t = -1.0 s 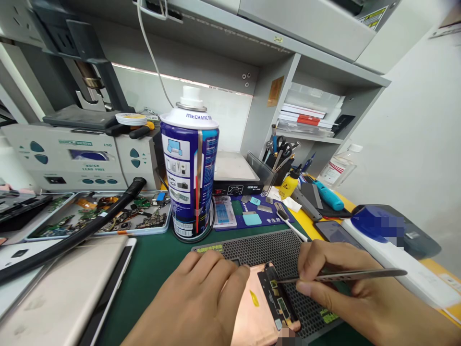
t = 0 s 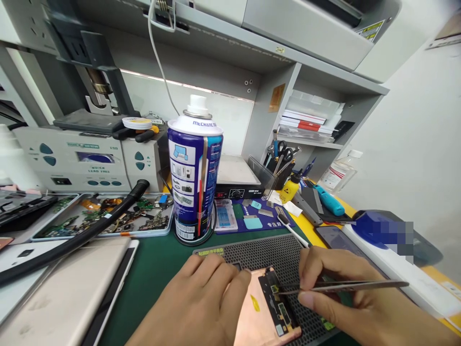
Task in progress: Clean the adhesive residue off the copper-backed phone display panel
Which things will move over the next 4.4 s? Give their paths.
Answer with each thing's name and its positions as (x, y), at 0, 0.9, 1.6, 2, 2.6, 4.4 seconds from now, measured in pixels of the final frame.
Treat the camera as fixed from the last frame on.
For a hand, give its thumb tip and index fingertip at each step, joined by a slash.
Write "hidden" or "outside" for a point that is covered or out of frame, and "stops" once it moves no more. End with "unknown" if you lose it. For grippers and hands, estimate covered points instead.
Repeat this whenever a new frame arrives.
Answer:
metal tweezers: (344, 287) (319, 273) (318, 272) (315, 257) (336, 266) (269, 228)
copper-backed phone display panel: (248, 317) (248, 316) (245, 317) (247, 316) (234, 329) (234, 329)
left hand: (254, 335)/(250, 280) (253, 337)/(248, 288) (255, 334)/(249, 289) (248, 306)/(259, 274) (304, 298)/(306, 301) (284, 234)/(272, 242)
right hand: (300, 287)/(317, 303) (288, 282)/(292, 288) (293, 282)/(288, 281) (295, 266)/(283, 263) (316, 295)/(307, 285) (268, 217)/(267, 206)

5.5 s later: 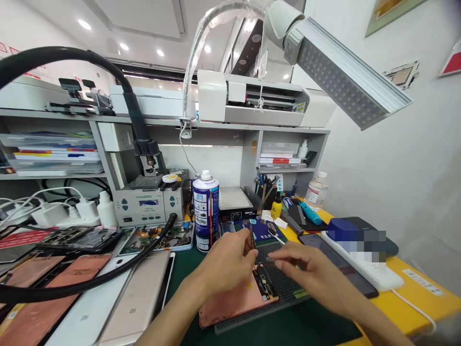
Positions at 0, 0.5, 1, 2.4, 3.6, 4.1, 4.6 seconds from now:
small metal scraper blade: (269, 258) (259, 267) (258, 270) (258, 268) stops
left hand: (256, 250)/(253, 256) (252, 247)/(251, 253) (251, 241)/(248, 248) (251, 246)/(248, 251) stops
right hand: (276, 256)/(267, 255) (265, 270)/(259, 275) (267, 270)/(258, 274) (267, 270)/(260, 276) (268, 270)/(263, 277) stops

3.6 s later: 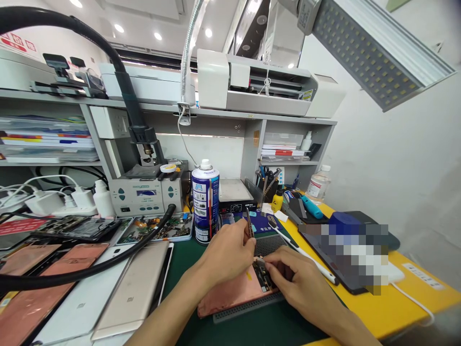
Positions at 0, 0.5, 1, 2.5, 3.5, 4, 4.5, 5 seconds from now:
small metal scraper blade: (259, 259) (260, 258) (261, 259) (258, 266) (256, 270) stops
right hand: (268, 263)/(263, 269) (269, 262)/(266, 270) (270, 264)/(266, 270) (268, 268)/(259, 273) (267, 273)/(257, 277) stops

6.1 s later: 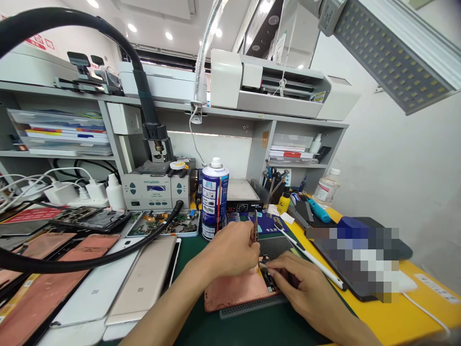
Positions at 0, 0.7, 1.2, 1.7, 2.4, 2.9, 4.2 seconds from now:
small metal scraper blade: (263, 266) (263, 266) (263, 265) (263, 267) (261, 268) (262, 272) (265, 277)
right hand: (272, 271)/(265, 272) (271, 268)/(264, 271) (271, 268)/(265, 272) (271, 269)/(265, 273) (272, 273)/(261, 274) (274, 275)/(265, 281) (277, 280)/(269, 285)

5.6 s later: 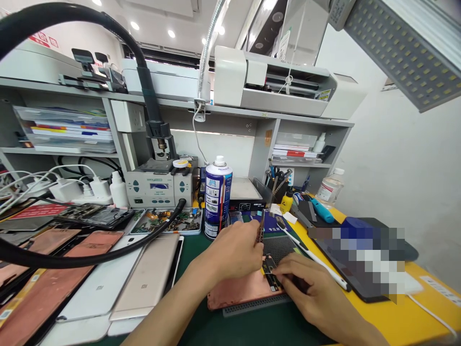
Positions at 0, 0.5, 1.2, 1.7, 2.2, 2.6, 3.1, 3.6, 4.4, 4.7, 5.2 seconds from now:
small metal scraper blade: (269, 273) (270, 273) (271, 274) (271, 274) (273, 263) (270, 267) (269, 267) (270, 265) (269, 263) stops
right hand: (281, 275)/(274, 282) (280, 275)/(273, 282) (280, 275)/(273, 282) (281, 277)/(273, 284) (284, 267)/(275, 269) (282, 269)/(272, 271) (281, 270)/(272, 272) (282, 268)/(274, 270) (279, 265)/(270, 272) stops

